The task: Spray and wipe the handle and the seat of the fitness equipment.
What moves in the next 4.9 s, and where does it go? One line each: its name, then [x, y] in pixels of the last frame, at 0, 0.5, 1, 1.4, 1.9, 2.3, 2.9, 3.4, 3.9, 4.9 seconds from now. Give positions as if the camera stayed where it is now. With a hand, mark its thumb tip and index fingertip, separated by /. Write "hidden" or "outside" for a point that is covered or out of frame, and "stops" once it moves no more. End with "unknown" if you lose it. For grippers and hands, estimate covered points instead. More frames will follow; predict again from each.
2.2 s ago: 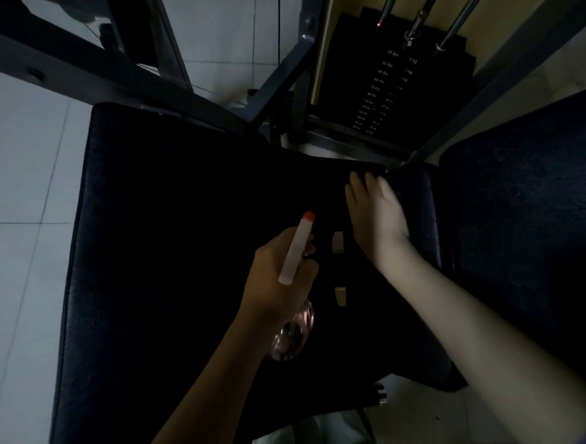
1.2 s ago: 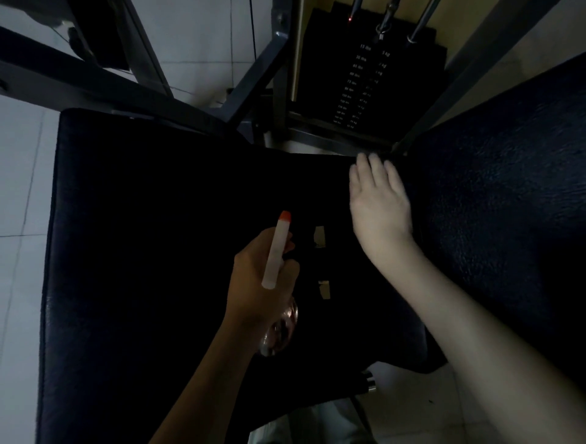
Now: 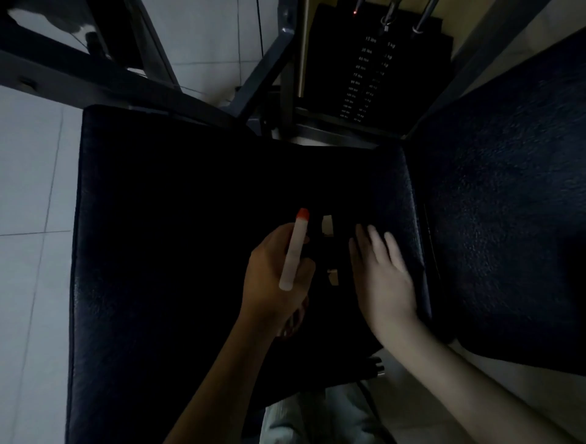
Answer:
pink spray bottle with white trigger head: [292, 322] [291, 314] [291, 316] [288, 360] [304, 381] [306, 391] outside outside hidden outside
left hand: [310, 250]/[310, 238] [305, 245]/[310, 234] [305, 247]/[309, 234] [309, 289]/[311, 276] [310, 313]/[315, 292] [321, 326]/[317, 295] [383, 384]/[378, 347] outside unknown
right hand: [364, 269]/[358, 235] [379, 251]/[376, 220] [355, 273]/[355, 233] [347, 301]/[344, 258] [356, 329]/[339, 292] [399, 338]/[370, 301] [478, 340]/[456, 298] outside unknown

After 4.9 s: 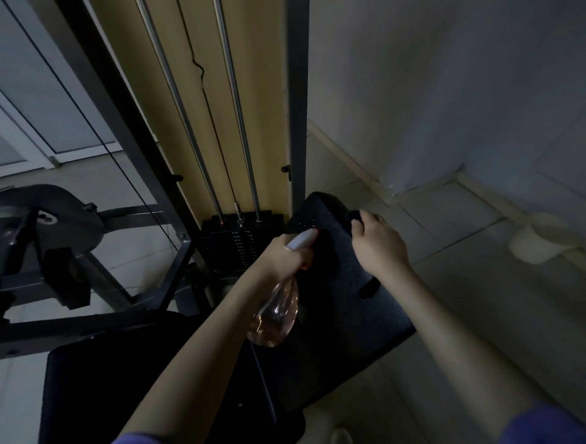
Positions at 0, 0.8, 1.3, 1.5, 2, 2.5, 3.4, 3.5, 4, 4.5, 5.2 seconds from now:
pink spray bottle with white trigger head: [277, 311] [285, 412] [270, 422] [260, 427] [227, 435] [220, 417] [228, 386] [226, 387] [209, 394] [227, 397] [217, 442]
black cleaning cloth: [356, 222] [363, 243] [356, 288] hidden hidden hidden [304, 250] [319, 246] [309, 240] [320, 247] [329, 282]
left hand: [312, 247]/[316, 245] [334, 355]/[341, 339] [309, 355]/[308, 352] [299, 357]/[297, 358] [263, 358]/[261, 360] [255, 347]/[254, 348] [251, 316]/[251, 315] [247, 317]/[244, 319] [235, 322]/[230, 328] [260, 327]/[264, 326] [264, 386]/[278, 370]
right hand: [357, 216]/[358, 211] [366, 242]/[360, 221] [345, 317]/[338, 284] [351, 342]/[345, 311] [331, 333]/[332, 303] [336, 320]/[330, 291] [303, 264]/[296, 236] [317, 265]/[311, 239] [309, 270]/[298, 237] [317, 260]/[307, 233] [322, 294]/[307, 270]

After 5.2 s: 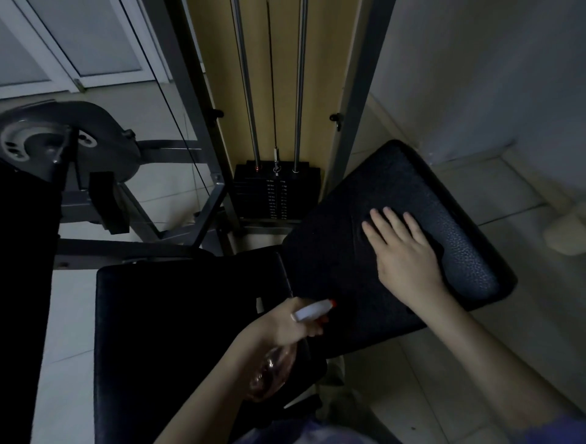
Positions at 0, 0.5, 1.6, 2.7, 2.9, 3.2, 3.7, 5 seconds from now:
pink spray bottle with white trigger head: [273, 369] [264, 367] [256, 373] [254, 347] [257, 334] [258, 341] [253, 378] [235, 385]
black cleaning cloth: [397, 238] [386, 281] [337, 263] [314, 243] [340, 221] [342, 221] [345, 238] [317, 329]
left hand: [319, 328]/[332, 315] [297, 317]/[312, 298] [284, 320]/[289, 303] [273, 296]/[278, 287] [276, 283]/[279, 269] [279, 282]/[286, 276] [286, 329]/[297, 320] [261, 337]/[267, 319]
right hand: [387, 249]/[374, 222] [381, 303]/[369, 266] [327, 277]/[317, 246] [314, 250]/[299, 239] [345, 242]/[329, 223] [343, 237]/[327, 221] [345, 250]/[329, 235] [316, 349]/[316, 342]

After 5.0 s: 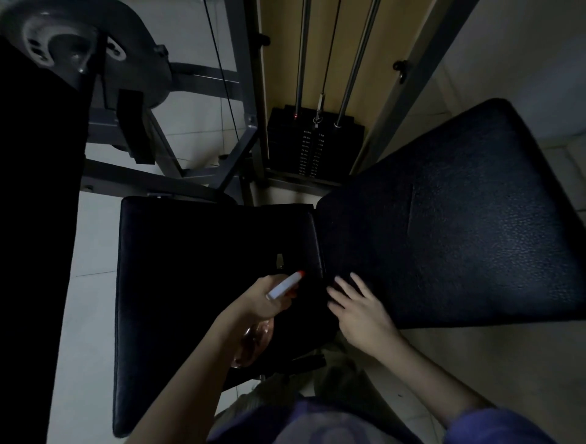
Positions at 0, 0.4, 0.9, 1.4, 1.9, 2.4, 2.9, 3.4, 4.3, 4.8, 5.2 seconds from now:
pink spray bottle with white trigger head: [255, 340] [249, 342] [252, 335] [253, 332] [254, 329] [254, 336] [245, 349] [240, 368] [233, 390] [295, 417] outside
black cleaning cloth: [343, 299] [343, 308] [344, 290] [345, 229] [332, 208] [308, 225] [308, 258] [308, 286] [328, 337] [387, 310] outside
left hand: [287, 298]/[295, 281] [279, 298]/[282, 278] [278, 294]/[282, 274] [281, 291]/[279, 272] [279, 285]/[280, 276] [275, 290]/[275, 278] [269, 302]/[264, 281] [262, 322]/[261, 295] [270, 343]/[267, 314] [323, 360]/[321, 337] outside/[434, 401]
right hand: [341, 319]/[339, 311] [351, 344]/[342, 330] [354, 325]/[350, 317] [344, 244]/[339, 229] [332, 218]/[320, 200] [307, 235]/[294, 215] [301, 270]/[292, 249] [297, 296]/[292, 275] [337, 361]/[317, 338] [398, 311]/[382, 287] outside

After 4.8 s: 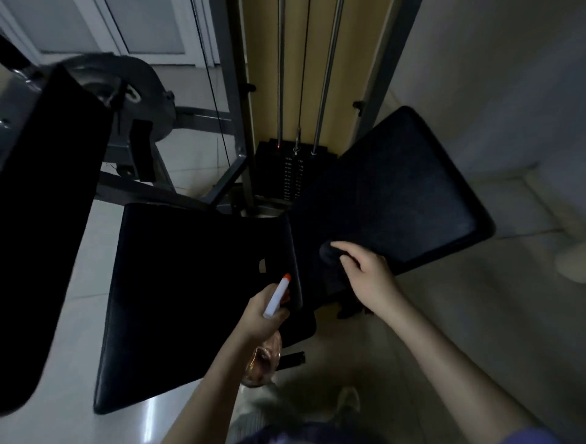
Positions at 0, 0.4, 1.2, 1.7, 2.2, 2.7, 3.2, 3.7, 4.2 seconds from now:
pink spray bottle with white trigger head: [264, 358] [369, 415] [435, 391] [508, 357] [485, 365] [455, 375] [443, 391] [428, 404] [396, 400]
black cleaning cloth: [335, 255] [461, 229] [466, 183] [456, 175] [462, 180] [472, 231] [420, 273] [415, 277] [347, 299]
left hand: [289, 308]/[288, 292] [386, 353]/[373, 321] [455, 318]/[447, 293] [489, 281]/[477, 289] [448, 299]/[454, 301] [418, 311]/[418, 314] [403, 325]/[400, 330] [387, 344]/[381, 346] [363, 344]/[353, 348]
right hand: [342, 253]/[331, 238] [471, 226]/[450, 205] [480, 178]/[463, 159] [466, 183]/[451, 160] [475, 190]/[450, 168] [490, 235]/[464, 220] [437, 267]/[399, 263] [433, 275]/[399, 270] [354, 305]/[332, 305]

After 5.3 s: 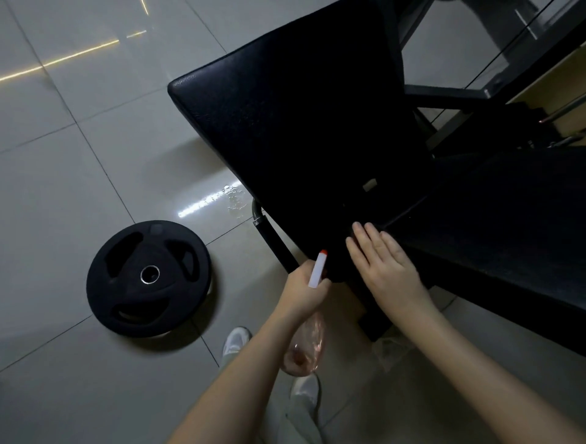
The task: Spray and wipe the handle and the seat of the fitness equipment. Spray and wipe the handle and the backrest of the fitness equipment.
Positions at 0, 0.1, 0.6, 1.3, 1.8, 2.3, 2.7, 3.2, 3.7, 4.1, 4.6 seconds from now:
pink spray bottle with white trigger head: [305, 342] [300, 342] [266, 335] [242, 364] [155, 357] outside outside hidden hidden hidden hidden
black cleaning cloth: [366, 249] [356, 246] [329, 231] [369, 255] [355, 216] outside outside outside outside outside outside
left hand: [328, 280]/[327, 269] [325, 280]/[324, 266] [295, 277]/[292, 273] [289, 293]/[284, 281] [212, 243]/[201, 224] outside unknown
right hand: [378, 254]/[362, 228] [375, 260]/[358, 233] [337, 245]/[313, 213] [376, 292]/[365, 246] [348, 222]/[363, 187] outside unknown

